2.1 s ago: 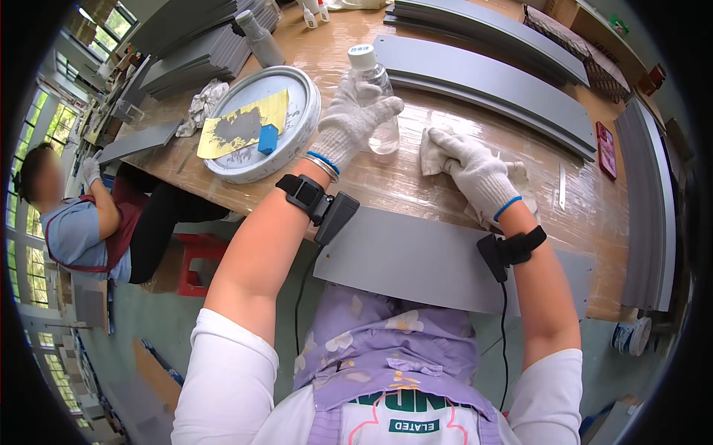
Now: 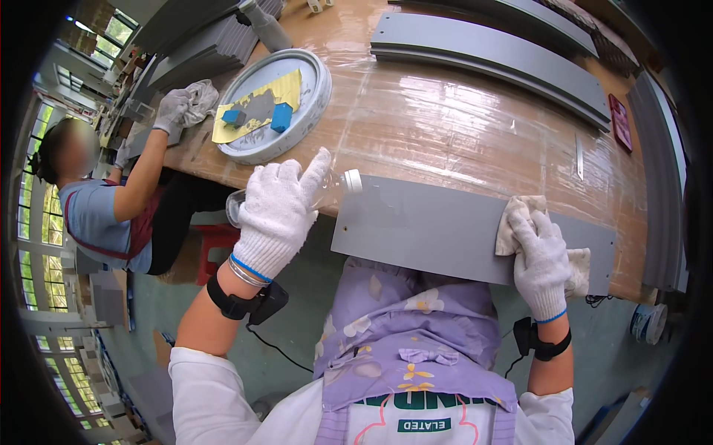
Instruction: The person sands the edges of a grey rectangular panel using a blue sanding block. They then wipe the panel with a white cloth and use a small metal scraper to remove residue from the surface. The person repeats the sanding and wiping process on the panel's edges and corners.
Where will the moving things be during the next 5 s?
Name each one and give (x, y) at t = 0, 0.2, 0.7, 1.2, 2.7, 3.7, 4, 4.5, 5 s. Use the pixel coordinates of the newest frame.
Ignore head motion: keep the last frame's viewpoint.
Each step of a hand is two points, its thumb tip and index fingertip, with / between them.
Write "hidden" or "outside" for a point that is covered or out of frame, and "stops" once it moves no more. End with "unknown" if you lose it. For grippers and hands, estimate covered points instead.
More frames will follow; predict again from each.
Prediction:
clear plastic bottle with white cap: (306, 195) (302, 142) (346, 86) stops
stained white cloth: (535, 239) (535, 239) (529, 239) (462, 231) (373, 202) (376, 238) (386, 218) (387, 218) (381, 224)
grey rectangular panel: (468, 231) (468, 231) (468, 231) (463, 225) (454, 215) (468, 226) (470, 220) (462, 210) (467, 208)
left hand: (308, 206)/(324, 154) (314, 166)/(290, 112) (369, 93)/(329, 65) (351, 237)/(355, 232) (357, 239)/(367, 239) (377, 255)/(366, 224) (375, 253)/(368, 221) (379, 247)/(374, 224) (388, 251)/(379, 229)
right hand: (528, 249)/(517, 216) (525, 251)/(518, 216) (494, 258)/(503, 211) (435, 252)/(421, 211) (374, 207)/(368, 199) (349, 232)/(327, 222) (363, 219)/(345, 206) (372, 244)/(356, 232) (372, 246)/(357, 235)

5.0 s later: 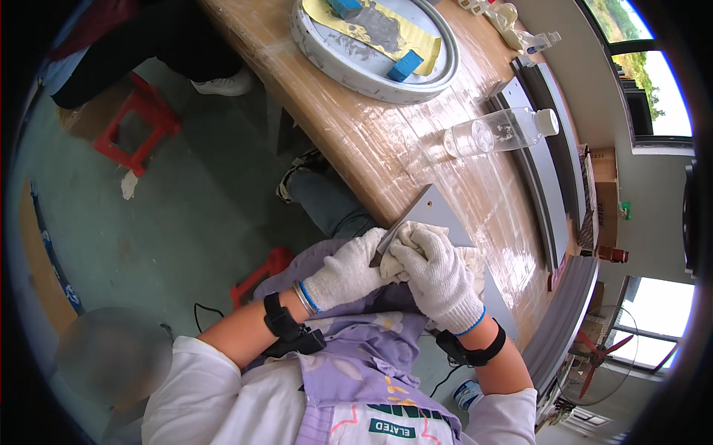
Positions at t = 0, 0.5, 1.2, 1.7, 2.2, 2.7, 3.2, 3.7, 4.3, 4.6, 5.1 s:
stained white cloth: (429, 254) (446, 250) (470, 276) (426, 267) (492, 354) (475, 353) (521, 284) (522, 332) (497, 352) (469, 343) (444, 318)
grey rectangular panel: (459, 265) (463, 268) (469, 281) (460, 292) (454, 291) (463, 300) (507, 280) (488, 272) (475, 306) (456, 303) (454, 300)
left hand: (402, 272)/(398, 244) (400, 272)/(394, 247) (392, 236)/(386, 252) (357, 200)/(366, 207) (378, 228)/(380, 199) (408, 275)/(453, 272) (490, 225)/(502, 217) (471, 210)/(462, 180) (408, 215)/(399, 207) (382, 221)/(388, 224) (338, 209)/(387, 239)
right hand: (403, 265)/(392, 246) (396, 249)/(386, 225) (493, 245)/(502, 236) (427, 225)/(427, 213) (528, 347)/(532, 341) (506, 357)/(510, 351) (560, 283)/(559, 280) (553, 332)/(557, 327) (540, 346)/(534, 340) (515, 325)/(525, 323) (489, 308)/(496, 288)

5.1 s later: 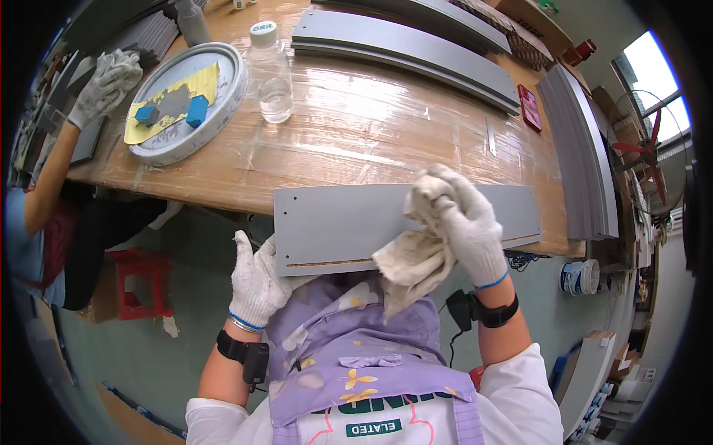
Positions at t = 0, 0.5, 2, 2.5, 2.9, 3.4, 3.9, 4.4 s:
stained white cloth: (418, 247) (359, 238) (444, 134) stops
grey rectangular panel: (407, 225) (416, 219) (397, 212) (396, 217) (395, 217) (394, 215) (396, 212) (391, 206)
small metal scraper blade: (491, 140) (491, 140) (353, 188) (303, 184) (304, 181) (301, 176) (302, 196) hidden
left hand: (235, 232)/(295, 222) (230, 240)/(291, 218) (293, 247)/(309, 228) (305, 252)/(319, 234) (302, 250)/(320, 235) (302, 248)/(320, 234) (302, 247)/(318, 233) (306, 259)/(315, 232)
right hand: (434, 207)/(426, 182) (285, 271)/(254, 249) (366, 188)/(358, 175) (321, 195)/(300, 178) (329, 198)/(301, 181) (324, 198)/(298, 182) (324, 217)/(295, 202) (325, 256)/(290, 241)

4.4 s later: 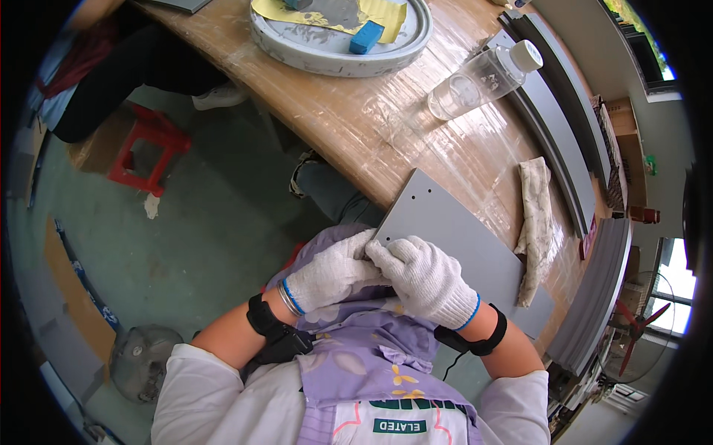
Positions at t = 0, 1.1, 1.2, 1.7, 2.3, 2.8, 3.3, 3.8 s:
grey rectangular panel: (462, 250) (454, 262) (454, 262) (455, 263) (458, 262) (427, 231) (469, 260) (469, 260)
small metal scraper blade: hidden (488, 283) (492, 282) (515, 283) (515, 280) (537, 334) (539, 316) (527, 318)
left hand: (387, 266)/(400, 240) (372, 234)/(383, 226) (371, 234)/(383, 227) (369, 234)/(381, 230) (364, 213)/(372, 213) (324, 141)/(320, 136) (474, 273)/(511, 237) (474, 321)/(511, 298)
right hand: (401, 270)/(379, 239) (476, 306)/(489, 284) (477, 305)/(490, 283) (508, 296)/(517, 283) (493, 286)/(501, 271) (532, 340)/(534, 337) (534, 322)/(538, 316) (523, 329)/(527, 319)

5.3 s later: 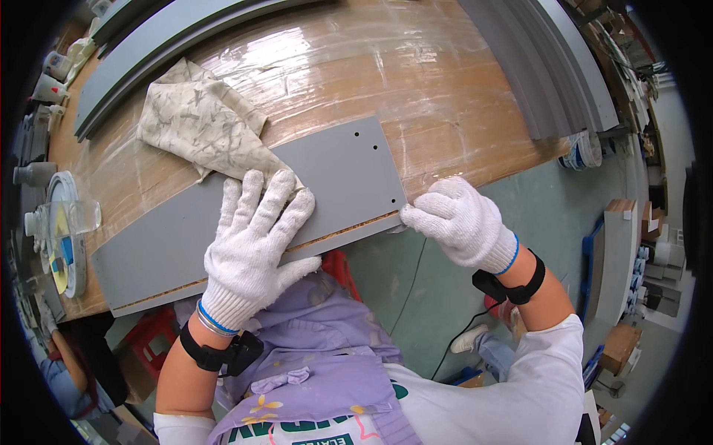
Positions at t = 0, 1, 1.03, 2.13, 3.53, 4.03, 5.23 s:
small metal scraper blade: (398, 227) (413, 255) (412, 256) (422, 229) (273, 264) (403, 154) (413, 106)
left hand: (306, 265)/(304, 196) (336, 298)/(370, 275) (347, 301)/(382, 278) (280, 294)/(287, 283) (185, 217)/(175, 228) (185, 223)/(176, 234) (187, 229)/(179, 239)
right hand: (426, 227)/(407, 215) (421, 266)/(406, 248) (420, 270)/(405, 251) (426, 244)/(431, 231) (281, 250)/(264, 245) (417, 157)/(413, 151) (416, 92)/(403, 87)

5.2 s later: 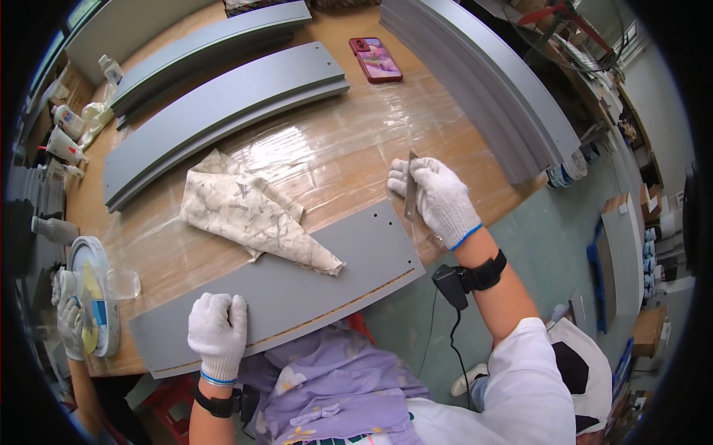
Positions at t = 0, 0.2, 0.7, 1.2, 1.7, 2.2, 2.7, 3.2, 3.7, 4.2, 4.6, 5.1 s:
stained white cloth: (251, 211) (251, 211) (251, 211) (229, 186) (364, 216) (182, 384) (277, 244) (362, 195) (363, 192) (361, 191) (359, 186) (373, 187)
grey rectangular panel: (284, 291) (284, 291) (284, 291) (284, 291) (258, 285) (276, 266) (219, 321) stops
small metal scraper blade: (411, 185) (437, 185) (308, 171) stops
left hand: (236, 300)/(230, 308) (240, 299)/(232, 307) (239, 359)/(234, 356) (150, 369)/(137, 361) (162, 363)/(156, 349) (156, 368)/(150, 356) (226, 328)/(198, 290) (168, 346)/(143, 330) (287, 342)/(257, 298) (170, 343)/(152, 328) (153, 322)/(147, 312) (161, 346)/(154, 339)
right hand: (412, 173)/(401, 169) (445, 164)/(433, 162) (318, 134)/(326, 115) (233, 192)/(217, 165) (363, 235)/(367, 191) (200, 403)/(174, 390) (288, 289)/(273, 250) (360, 230)/(364, 191) (361, 231)/(364, 192) (360, 228)/(366, 192) (363, 225)/(365, 185) (373, 217)/(375, 185)

